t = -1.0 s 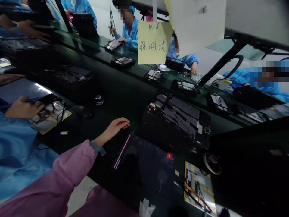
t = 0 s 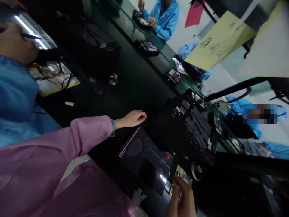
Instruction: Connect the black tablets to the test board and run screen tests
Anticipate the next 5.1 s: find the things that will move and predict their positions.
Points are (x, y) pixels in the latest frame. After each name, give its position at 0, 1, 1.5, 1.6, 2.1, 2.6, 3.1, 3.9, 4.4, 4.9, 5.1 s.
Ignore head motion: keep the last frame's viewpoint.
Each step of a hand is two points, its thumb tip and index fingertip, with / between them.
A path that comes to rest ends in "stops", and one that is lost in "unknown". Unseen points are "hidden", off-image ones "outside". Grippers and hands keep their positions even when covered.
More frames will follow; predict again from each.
left hand: (144, 119)/(146, 120) (142, 128)/(141, 129) (142, 129)/(140, 129) (143, 130)/(140, 129) (140, 130)/(142, 129) (145, 132)/(145, 128) (147, 143)/(155, 137) (148, 133)/(146, 133) (145, 126)/(141, 128) (145, 130)/(144, 127) (144, 135)/(146, 129)
right hand: (176, 186)/(175, 175) (153, 152)/(152, 141) (161, 204)/(163, 191) (166, 205)/(169, 191) (142, 134)/(140, 128) (163, 183)/(159, 176) (156, 196)/(160, 184) (142, 191)/(143, 180) (148, 195)/(150, 182) (183, 215)/(187, 205) (183, 216)/(188, 205)

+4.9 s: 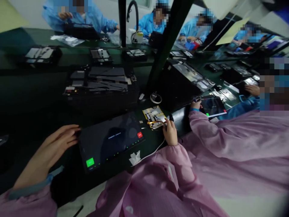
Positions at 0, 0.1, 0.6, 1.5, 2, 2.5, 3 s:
black tablet with open back: (112, 141) (112, 139) (107, 139) (107, 138) (107, 137) (108, 137) (110, 136)
left hand: (76, 129)/(79, 126) (82, 131)/(84, 125) (85, 130)/(82, 120) (82, 129)/(75, 121) (84, 128)/(77, 121) (84, 127)/(80, 123) (83, 127)/(82, 122)
right hand: (166, 126)/(164, 119) (167, 125)/(166, 118) (168, 125)/(166, 119) (139, 123)/(136, 122) stops

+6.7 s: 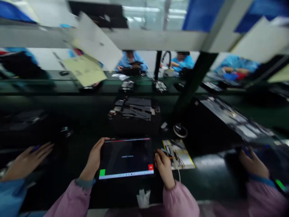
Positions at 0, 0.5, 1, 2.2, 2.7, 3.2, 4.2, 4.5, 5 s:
black tablet with open back: (126, 157) (123, 157) (124, 161) (121, 157) (121, 158) (120, 158) (123, 157) (121, 157) (121, 154)

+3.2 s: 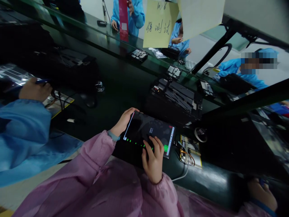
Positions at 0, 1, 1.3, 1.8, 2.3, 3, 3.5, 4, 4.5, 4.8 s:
black tablet with open back: (149, 134) (149, 134) (148, 133) (148, 131) (148, 131) (147, 132) (148, 132) (146, 133) (142, 135) (142, 136)
left hand: (136, 109)/(138, 111) (136, 110)/(139, 112) (137, 109)/(139, 112) (135, 108)/(138, 109) (133, 106)/(137, 109) (138, 114)/(139, 112) (138, 112)/(140, 111) (138, 111)/(140, 110) (140, 113)/(140, 112) (139, 113)/(141, 112)
right hand: (145, 149)/(143, 141) (148, 155)/(146, 146) (138, 151)/(137, 142) (147, 121)/(147, 113) (141, 118)/(139, 119) (220, 197)/(215, 190) (166, 160)/(167, 150) (173, 158)/(171, 151) (192, 151)/(190, 147) (190, 150)/(191, 145)

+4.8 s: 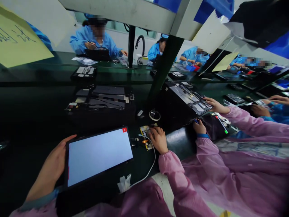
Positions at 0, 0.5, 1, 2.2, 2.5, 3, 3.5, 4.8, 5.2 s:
orange and black connector lead: (147, 142) (147, 142) (147, 142) (149, 143) (148, 144) (148, 143) (148, 143) (153, 143) (155, 142)
left hand: (70, 141)/(76, 136) (69, 140)/(74, 135) (105, 162)/(107, 153) (151, 151)/(152, 149) (149, 152)/(152, 153) (149, 153)/(153, 154) (149, 154)/(154, 150) (101, 148)/(98, 139) (70, 163)/(66, 154)
right hand: (150, 133)/(150, 129) (153, 132)/(150, 129) (153, 140)/(148, 138) (155, 150)/(152, 151) (154, 152)/(152, 154) (154, 153)/(152, 155) (154, 153)/(152, 156) (143, 143)/(140, 140) (128, 151)/(128, 143)

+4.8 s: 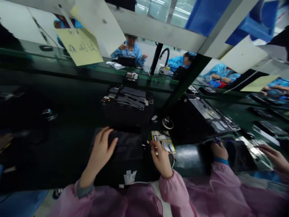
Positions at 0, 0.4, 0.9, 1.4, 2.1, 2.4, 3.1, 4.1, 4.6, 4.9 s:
black tablet with open back: (118, 145) (118, 143) (113, 144) (115, 150) (107, 157) (97, 155) (71, 88) (76, 88) stops
black tablet with open back: (127, 98) (127, 98) (127, 98) (127, 98) (127, 98) (127, 98) (127, 98) (127, 98) (130, 98) (133, 105)
left hand: (118, 139)/(117, 131) (95, 143)/(92, 136) (80, 157)/(86, 153) (85, 163)/(90, 151) (85, 159)/(89, 147) (73, 157)/(80, 145) (81, 153)/(84, 147) (86, 137)/(87, 130) (108, 106)/(107, 97) (106, 120)/(103, 110)
right hand: (153, 146)/(150, 142) (139, 149)/(140, 142) (147, 149)/(141, 141) (116, 171)/(122, 145) (117, 177)/(113, 150) (109, 174)/(104, 150) (81, 100)/(79, 90) (76, 111)/(71, 103) (147, 110)/(151, 103) (158, 119)/(160, 110)

